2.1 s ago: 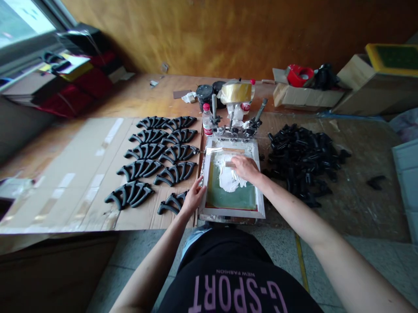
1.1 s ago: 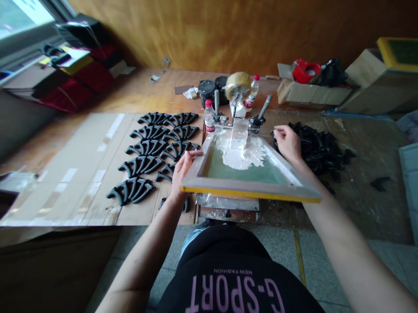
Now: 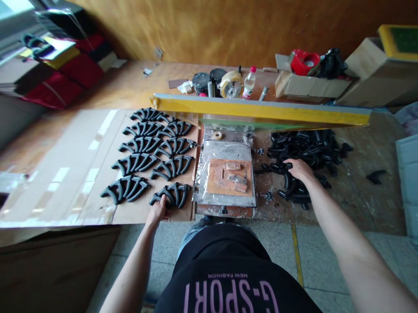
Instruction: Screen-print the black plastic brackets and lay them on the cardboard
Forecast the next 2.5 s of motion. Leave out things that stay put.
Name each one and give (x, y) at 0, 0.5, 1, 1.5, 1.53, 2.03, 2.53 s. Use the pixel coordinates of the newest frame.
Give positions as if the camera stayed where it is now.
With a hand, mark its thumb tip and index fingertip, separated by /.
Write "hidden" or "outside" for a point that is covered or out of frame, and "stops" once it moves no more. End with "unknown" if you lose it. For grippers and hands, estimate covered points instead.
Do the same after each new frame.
hinged screen-printing frame: (256, 114) (256, 114) (233, 174) (230, 172) (229, 172) (229, 173) (265, 133)
ink-covered squeegee: (236, 129) (236, 129) (236, 129) (230, 174) (231, 178) (229, 175) (228, 112)
left hand: (167, 197)/(170, 209) (179, 146)/(186, 147) (193, 170)/(198, 167) (202, 180)/(201, 174) (202, 180)/(201, 175) (202, 180)/(200, 175) (176, 126)/(194, 125)

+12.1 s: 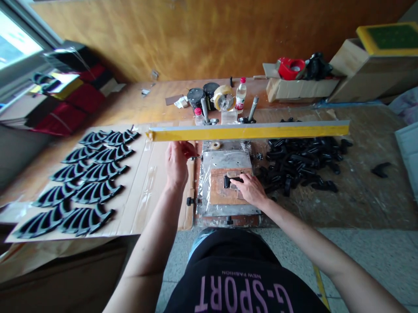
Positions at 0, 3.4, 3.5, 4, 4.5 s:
hinged screen-printing frame: (245, 133) (234, 182) stops
ink-covered squeegee: (229, 117) (229, 117) (229, 117) (234, 191) (230, 158)
black plastic bracket: (232, 181) (175, 195) stops
left hand: (172, 138)/(189, 146) (192, 176)/(201, 176) (202, 186)/(202, 180) (205, 187)/(202, 179) (201, 185)/(199, 176)
right hand: (241, 185)/(233, 180) (257, 165)/(252, 166) (252, 157)/(252, 149) (238, 189)/(235, 193) (229, 161)/(227, 150)

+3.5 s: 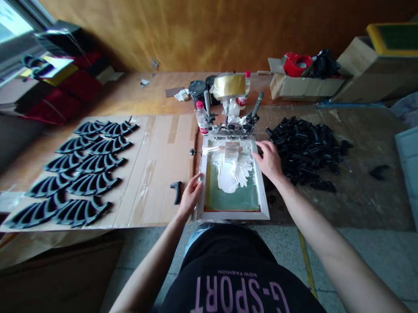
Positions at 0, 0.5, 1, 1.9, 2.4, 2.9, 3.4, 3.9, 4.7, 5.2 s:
hinged screen-printing frame: (232, 178) (231, 177) (232, 179) (249, 125) (249, 125) (235, 178) (230, 177) (231, 178) (248, 124) (248, 124)
ink-covered squeegee: (231, 152) (234, 187) (231, 154) (233, 110) (233, 110) (233, 110) (232, 181) (232, 180) (233, 110) (233, 110)
black plastic bracket: hidden hidden hidden (262, 157) (236, 176) hidden hidden hidden (226, 173) (164, 197)
left hand: (202, 182)/(202, 175) (204, 183)/(201, 175) (201, 180)/(199, 172) (183, 187)/(185, 195) (179, 155)/(184, 162) (194, 171)/(200, 168) (204, 183)/(201, 174) (205, 182)/(201, 175) (217, 176)/(224, 181) (169, 198)/(170, 206)
right hand: (254, 154)/(254, 145) (238, 186)/(235, 190) (230, 158)/(229, 146) (253, 167)/(255, 166) (244, 177)/(239, 172) (263, 159)/(258, 155) (236, 179)/(234, 182) (231, 180)/(227, 177) (230, 181)/(233, 181) (277, 172)/(278, 171)

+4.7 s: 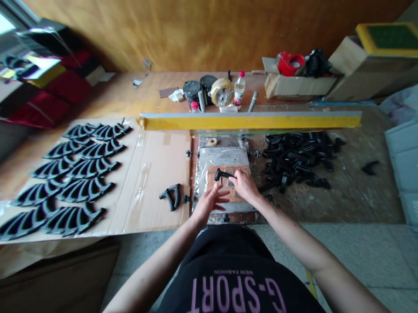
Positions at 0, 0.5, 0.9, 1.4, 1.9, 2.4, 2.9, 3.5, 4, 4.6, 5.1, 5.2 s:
hinged screen-printing frame: (245, 123) (245, 123) (245, 123) (247, 125) (233, 177) (228, 178) (229, 178) (254, 122) (244, 124) (244, 124) (235, 174) (230, 178)
ink-covered squeegee: (228, 109) (228, 109) (228, 109) (228, 109) (228, 109) (229, 179) (230, 182) (230, 139) (230, 110) stops
black plastic bracket: (223, 175) (161, 201) (157, 205) stops
black plastic bracket: hidden (273, 167) (245, 169) (233, 176) hidden hidden hidden (229, 178) (160, 202) (155, 207) stops
black plastic bracket: hidden hidden hidden hidden hidden hidden hidden hidden (260, 171) (230, 177) hidden hidden
left hand: (214, 177)/(221, 182) (165, 200)/(167, 209) (177, 158)/(179, 166) (166, 123)/(178, 136) (188, 172)/(197, 174) (201, 186)/(198, 179) (201, 186)/(197, 179) (170, 137)/(186, 134) (175, 197)/(180, 201) (167, 182)/(166, 194) (184, 171)/(195, 168) (198, 186)/(196, 176)
right hand: (227, 182)/(231, 182) (274, 171)/(275, 170) (253, 170)/(246, 164) (237, 176)/(230, 170) (258, 160)/(253, 158) (234, 179)/(229, 182) (228, 184)/(225, 182) (239, 174)/(243, 174) (260, 178)/(253, 176) (237, 179)/(229, 176) unknown

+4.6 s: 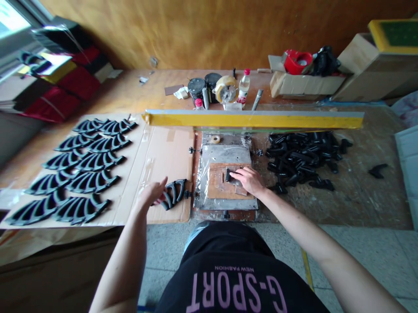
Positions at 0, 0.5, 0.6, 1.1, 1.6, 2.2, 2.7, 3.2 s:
hinged screen-printing frame: (248, 121) (236, 172) (231, 176) (230, 175) (231, 176) (259, 120) stops
ink-covered squeegee: (233, 107) (233, 107) (233, 107) (234, 185) (229, 154) hidden hidden (221, 108)
black plastic bracket: (182, 188) (182, 188) (182, 188) (182, 188) (182, 188) (182, 188) (161, 190) (160, 179)
black plastic bracket: (174, 192) (174, 192) (174, 192) (174, 192) (174, 192) (174, 192) (174, 192) (166, 181)
black plastic bracket: (168, 197) (168, 197) (168, 197) (168, 197) (168, 197) (168, 197) (168, 197) (118, 188)
black plastic bracket: (162, 203) (162, 203) (162, 203) (162, 203) (162, 203) (162, 203) (162, 203) (155, 187)
black plastic bracket: (231, 175) hidden hidden hidden hidden (229, 175) (142, 210) (136, 193)
left hand: (169, 177)/(169, 189) (186, 166)/(197, 164) (200, 181)/(198, 172) (203, 184)/(200, 177) (200, 181)/(197, 173) (193, 151)/(205, 152) (160, 205)/(166, 210) (152, 192)/(153, 200)

